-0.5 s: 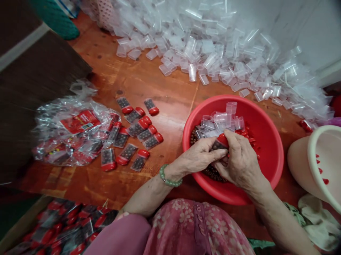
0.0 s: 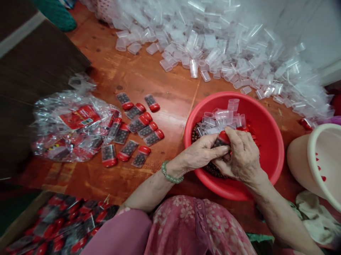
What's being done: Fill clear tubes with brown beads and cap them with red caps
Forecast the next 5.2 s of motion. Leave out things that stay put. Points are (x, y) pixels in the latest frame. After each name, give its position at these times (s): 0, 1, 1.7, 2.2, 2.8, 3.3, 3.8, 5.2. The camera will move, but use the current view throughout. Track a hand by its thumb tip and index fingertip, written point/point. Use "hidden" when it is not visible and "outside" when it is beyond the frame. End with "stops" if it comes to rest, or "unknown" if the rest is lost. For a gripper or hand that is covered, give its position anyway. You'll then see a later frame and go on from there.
bead-filled clear tube with red cap: (222, 140) (126, 148) stops
clear uncapped plastic tube: hidden (225, 145) (225, 145) (213, 147) (213, 149) (212, 151) (227, 149) (231, 158)
left hand: (241, 150)/(228, 151) (206, 149)/(207, 137) (221, 132)/(215, 125) (216, 127)/(218, 117) (216, 127)/(218, 120) (211, 121)/(218, 119) (217, 144)/(222, 132) (237, 168)/(234, 157)
right hand: (213, 151)/(222, 125) (222, 147)/(226, 142) (230, 147)/(225, 138) (216, 158)/(209, 154) (211, 158)/(204, 154) (211, 160)/(204, 149) (225, 160)/(219, 143) (238, 175)/(236, 153)

